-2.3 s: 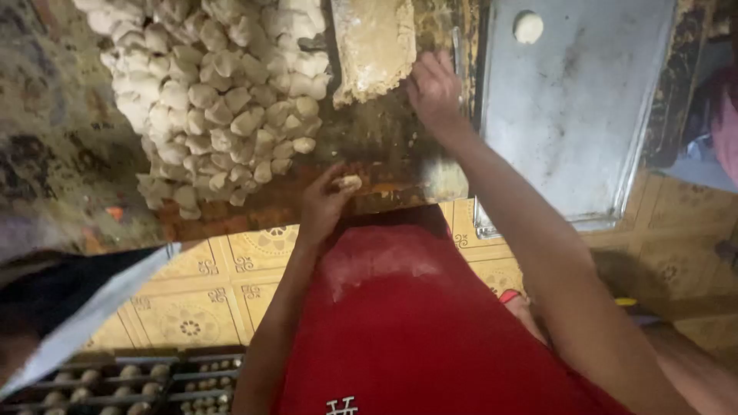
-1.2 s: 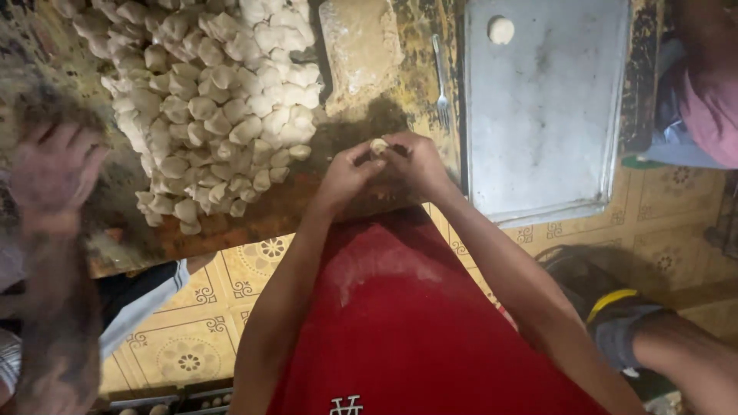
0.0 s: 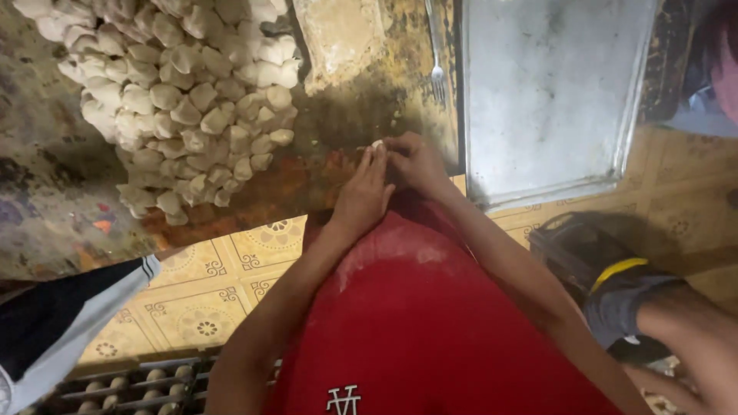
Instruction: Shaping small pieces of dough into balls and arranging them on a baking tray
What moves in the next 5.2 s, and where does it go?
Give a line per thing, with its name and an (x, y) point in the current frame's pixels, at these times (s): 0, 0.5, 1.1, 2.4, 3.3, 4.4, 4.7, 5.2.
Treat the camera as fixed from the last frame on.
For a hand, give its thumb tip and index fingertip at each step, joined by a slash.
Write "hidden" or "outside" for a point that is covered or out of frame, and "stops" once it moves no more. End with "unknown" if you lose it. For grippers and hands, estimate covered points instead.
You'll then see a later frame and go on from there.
small white dough ball: (377, 145) (444, 95) (506, 23) stops
small white dough ball: hidden hidden hidden (361, 162) (358, 140) (383, 149) (389, 151) (520, 30)
left hand: (392, 186)/(384, 150) (366, 163)/(369, 144) (303, 153)/(300, 125) (366, 167)/(362, 158) (369, 157)/(362, 135) (398, 161)/(404, 136) (391, 173)/(390, 140) (379, 161)/(381, 144)
right hand: (385, 155)/(383, 145) (456, 101)/(463, 83) (542, 46)/(535, 33) (393, 88)/(400, 86) (367, 149)/(364, 134) (400, 156)/(400, 151) (399, 154)/(399, 149) (531, 34)/(529, 36)

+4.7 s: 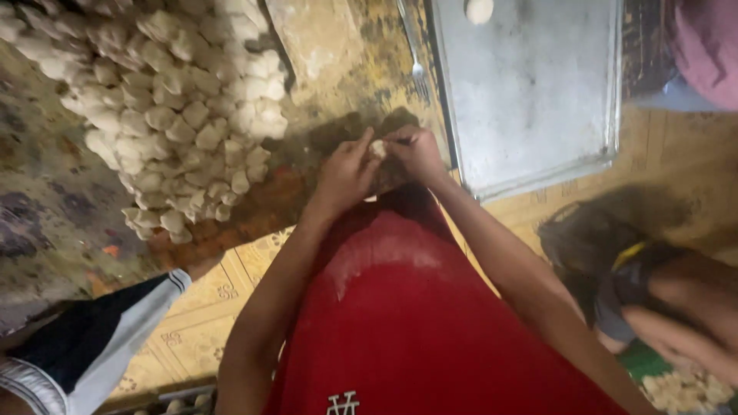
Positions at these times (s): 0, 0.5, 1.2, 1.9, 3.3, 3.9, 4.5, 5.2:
small white dough ball: (377, 149) (478, 26) outside stops
small white dough ball: hidden hidden hidden (340, 201) (353, 121) (375, 136) (373, 144) (503, 16)
left hand: (378, 166)/(374, 134) (366, 155)/(366, 139) (181, 95)/(169, 68) (346, 200)/(337, 183) (358, 128)/(353, 116) (380, 143)/(374, 124) (387, 174)/(377, 140) (368, 153)/(370, 138)
right hand: (386, 149)/(386, 144) (497, 18)/(495, 20) (432, 105)/(423, 109) (339, 43)/(340, 46) (350, 136)/(352, 120) (382, 135)/(378, 127) (380, 151)/(384, 147) (509, 15)/(511, 1)

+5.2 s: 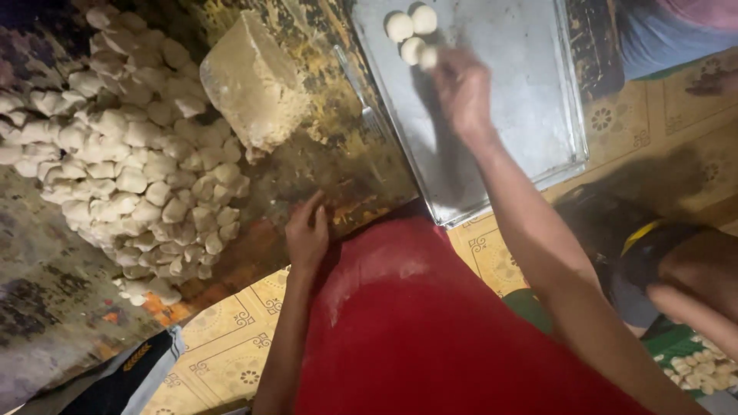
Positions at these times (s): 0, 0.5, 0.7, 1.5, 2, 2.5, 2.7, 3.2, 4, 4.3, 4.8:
small white dough ball: hidden hidden hidden (322, 223) (319, 166) (319, 177) (317, 179) (336, 183) (339, 192) (409, 73) (444, 17)
left hand: (319, 209)/(321, 193) (246, 226)/(245, 216) (175, 233)/(160, 231) (309, 232)/(303, 225) (303, 192)/(303, 182) (299, 218)/(292, 203) (291, 207)/(286, 194) (323, 198)/(319, 181) (294, 199)/(279, 175) (306, 208)/(306, 191) (191, 193)/(182, 180)
right hand: (425, 66)/(424, 53) (428, 102)/(425, 91) (372, 177)/(368, 174) (290, 124)/(296, 123) (294, 189)/(292, 177) (290, 210)/(286, 196) (300, 209)/(289, 193) (327, 191)/(325, 186) (323, 205)/(318, 189) (397, 87)/(399, 63) (432, 69)/(423, 64)

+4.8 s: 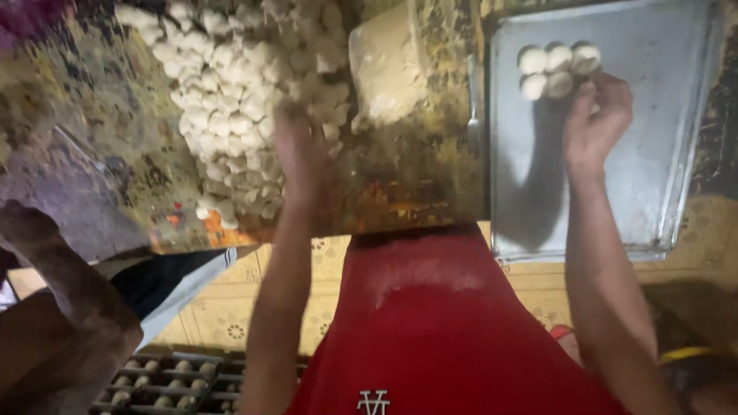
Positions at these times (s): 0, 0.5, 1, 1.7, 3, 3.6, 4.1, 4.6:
small white dough ball: hidden (355, 162) (383, 191) (397, 154) hidden (417, 176) (593, 79) (588, 75)
left hand: (311, 123)/(309, 109) (345, 170)/(341, 158) (380, 194)/(377, 186) (387, 159)/(386, 152) (439, 174)/(440, 164) (423, 169)/(427, 147) (429, 181)/(430, 167) (330, 165)/(332, 157)
right hand: (586, 89)/(576, 82) (411, 114)/(420, 84) (412, 104)/(417, 104) (401, 171)/(390, 164) (435, 176)/(437, 171) (442, 183)/(446, 174) (623, 93)/(639, 76) (548, 156)/(547, 152)

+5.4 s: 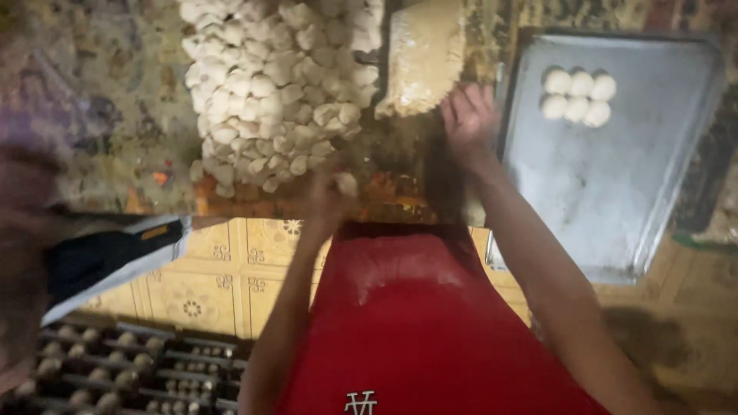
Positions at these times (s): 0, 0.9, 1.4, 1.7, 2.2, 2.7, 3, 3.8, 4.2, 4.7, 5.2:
small white dough ball: (345, 184) (408, 176) (383, 127) (424, 152) (434, 166) (433, 182) (476, 165) (608, 110) (626, 105) (631, 99) (631, 99)
small white dough ball: hidden hidden hidden hidden hidden hidden hidden hidden hidden (382, 173) (415, 187)
left hand: (357, 188)/(342, 169) (376, 202)/(374, 201) (380, 140)/(373, 135) (437, 167)/(433, 146) (461, 174)/(464, 159) (451, 190)/(456, 181) (455, 197)/(464, 189) (447, 184)/(451, 172) (378, 136)/(375, 128) (385, 180)/(381, 150) (421, 194)/(416, 183)
right hand: (444, 98)/(451, 102) (429, 125)/(445, 125) (379, 155)/(371, 142) (436, 158)/(435, 147) (464, 177)/(461, 161) (450, 201)/(454, 190) (456, 189)/(455, 185) (643, 114)/(644, 133) (651, 118)/(642, 111) (465, 97)/(473, 76) (473, 94)/(468, 89)

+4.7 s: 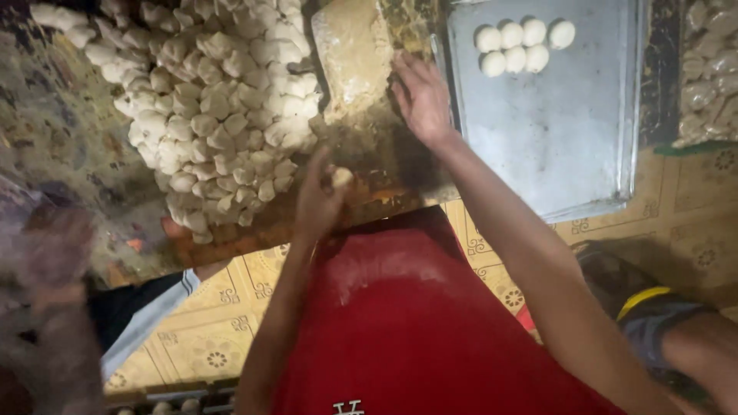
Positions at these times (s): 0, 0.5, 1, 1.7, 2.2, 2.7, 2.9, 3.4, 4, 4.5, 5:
small white dough ball: (341, 178) (377, 182) (389, 138) (382, 151) (411, 153) (412, 162) (412, 166) (578, 69) (570, 57) stops
left hand: (346, 183)/(333, 156) (386, 187)/(379, 177) (395, 145)/(391, 137) (392, 159)/(385, 146) (413, 162)/(410, 145) (422, 184)/(419, 150) (417, 183)/(412, 147) (408, 170)/(408, 154) (326, 146)/(323, 137) (298, 160)/(284, 150) (382, 198)/(379, 189)
right hand: (397, 81)/(399, 58) (406, 76)/(401, 72) (393, 133)/(398, 129) (392, 161)/(387, 151) (424, 154)/(422, 154) (416, 166)/(417, 162) (415, 164)/(416, 157) (583, 74)/(584, 68) (541, 115)/(535, 108) (396, 107)/(396, 94) (388, 88)/(398, 90)

